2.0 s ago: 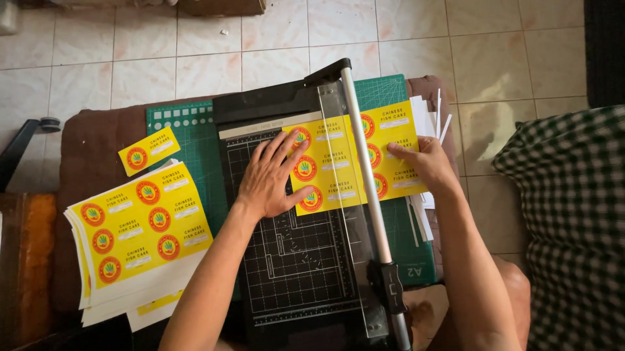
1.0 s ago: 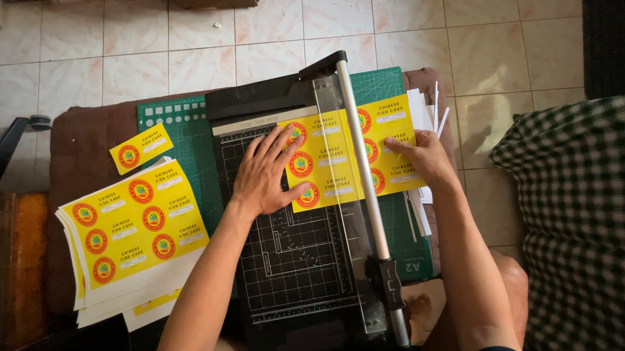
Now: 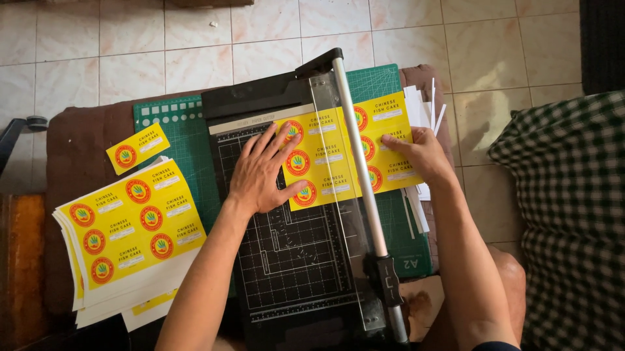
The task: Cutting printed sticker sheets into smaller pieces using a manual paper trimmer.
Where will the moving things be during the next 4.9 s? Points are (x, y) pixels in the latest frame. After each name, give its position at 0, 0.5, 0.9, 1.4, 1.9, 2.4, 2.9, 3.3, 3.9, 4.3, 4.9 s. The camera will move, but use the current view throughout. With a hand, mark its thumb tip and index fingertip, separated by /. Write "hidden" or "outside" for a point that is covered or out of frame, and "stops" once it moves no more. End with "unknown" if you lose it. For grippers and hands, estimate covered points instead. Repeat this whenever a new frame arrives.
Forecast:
black trimmer blade slider: (385, 281) (385, 281) (385, 281) (385, 281) (385, 281) (385, 281) (385, 281) (385, 281) (385, 281) (383, 271) (367, 196)
left hand: (308, 185)/(299, 136) (308, 185)/(299, 136) (308, 186)/(300, 137) (310, 187)/(300, 138) (310, 186)/(300, 136) (309, 187)/(300, 138) (308, 188)/(298, 139) (343, 176)/(304, 137) (338, 155)/(330, 131) (334, 127)/(302, 76) (331, 131)/(304, 76)
right hand: (375, 139)/(381, 140) (376, 139)/(380, 140) (376, 139)/(381, 140) (376, 139)/(381, 142) (376, 139)/(382, 140) (379, 142)/(385, 142) (379, 143)/(387, 140) (379, 145)/(403, 114) (372, 180)/(398, 157) (372, 265)/(398, 271) (353, 192)/(371, 197)

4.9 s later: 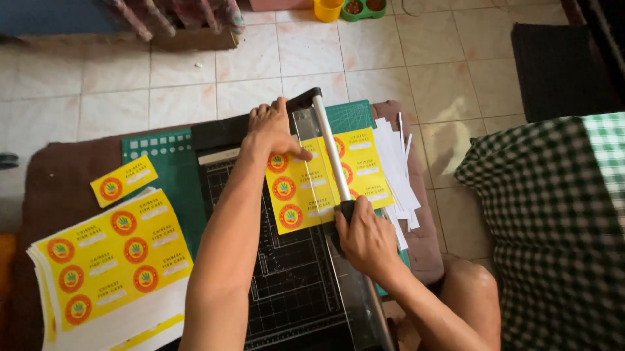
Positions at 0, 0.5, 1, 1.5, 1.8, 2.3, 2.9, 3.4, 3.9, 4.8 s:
yellow three-sticker strip: (302, 185) (301, 186) (303, 187) (280, 217) (274, 231) (268, 238) (262, 246) stops
yellow three-sticker strip: (360, 171) (360, 171) (367, 173) (360, 173) (360, 175) (383, 174) (404, 289) outside outside outside
black trimmer blade slider: (348, 218) (316, 110) (319, 116) stops
left hand: (311, 160)/(285, 112) (309, 161)/(285, 115) (302, 200)/(284, 170) (280, 236)/(265, 202) (271, 236)/(261, 208) (273, 258)/(254, 228) (368, 347)/(358, 286) outside/(349, 342) outside/(293, 340) outside
right hand: (335, 215)/(351, 219) (306, 107)/(325, 106) (336, 151)/(335, 133) (337, 152)/(335, 131) (339, 151)/(340, 134) (376, 142)/(377, 128) (438, 233)/(440, 225) (346, 344)/(357, 332) (431, 319)/(436, 225) (296, 339)/(307, 317)

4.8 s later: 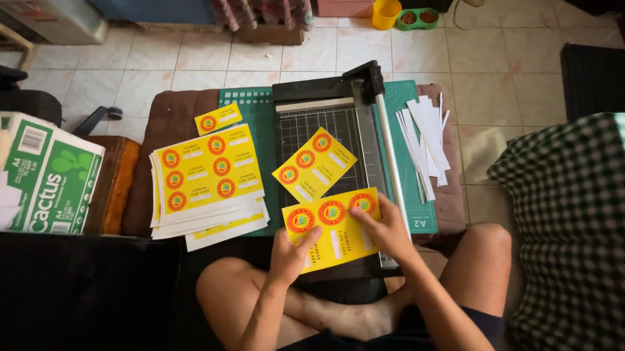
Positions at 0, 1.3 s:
yellow three-sticker strip: (334, 229) (338, 260)
left hand: (333, 224)/(328, 232) (332, 229)/(325, 248)
right hand: (341, 212)/(349, 205) (342, 235)/(342, 235)

